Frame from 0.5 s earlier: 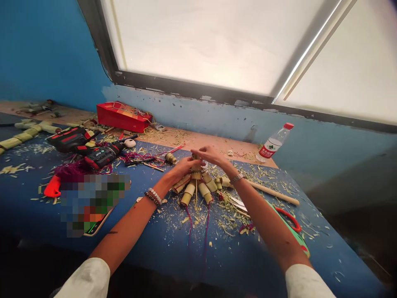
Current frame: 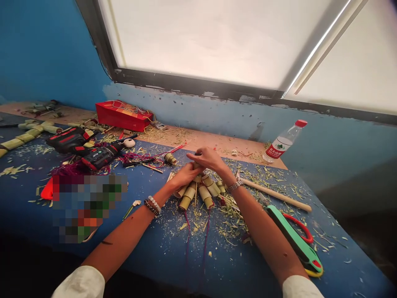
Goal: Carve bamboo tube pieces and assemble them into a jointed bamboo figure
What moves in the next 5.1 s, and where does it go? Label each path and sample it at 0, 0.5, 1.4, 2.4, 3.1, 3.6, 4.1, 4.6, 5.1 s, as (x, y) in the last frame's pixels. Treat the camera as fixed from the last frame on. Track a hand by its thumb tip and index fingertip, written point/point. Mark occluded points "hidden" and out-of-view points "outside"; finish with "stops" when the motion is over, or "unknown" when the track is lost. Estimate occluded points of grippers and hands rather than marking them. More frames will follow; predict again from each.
left hand: (208, 168)/(204, 173) (207, 170)/(203, 173) (207, 173)/(203, 175) (205, 171)/(200, 169) (204, 176)/(201, 172) (204, 172)/(200, 175) (207, 173)/(202, 173) (204, 181)/(203, 180) (206, 182)/(203, 183)
right hand: (191, 155)/(198, 162) (196, 155)/(201, 161) (195, 150)/(202, 163) (192, 159)/(197, 156) (188, 155)/(201, 167) (190, 160)/(192, 156) (196, 156)/(192, 138) (193, 166)/(202, 170) (193, 163)/(208, 170)

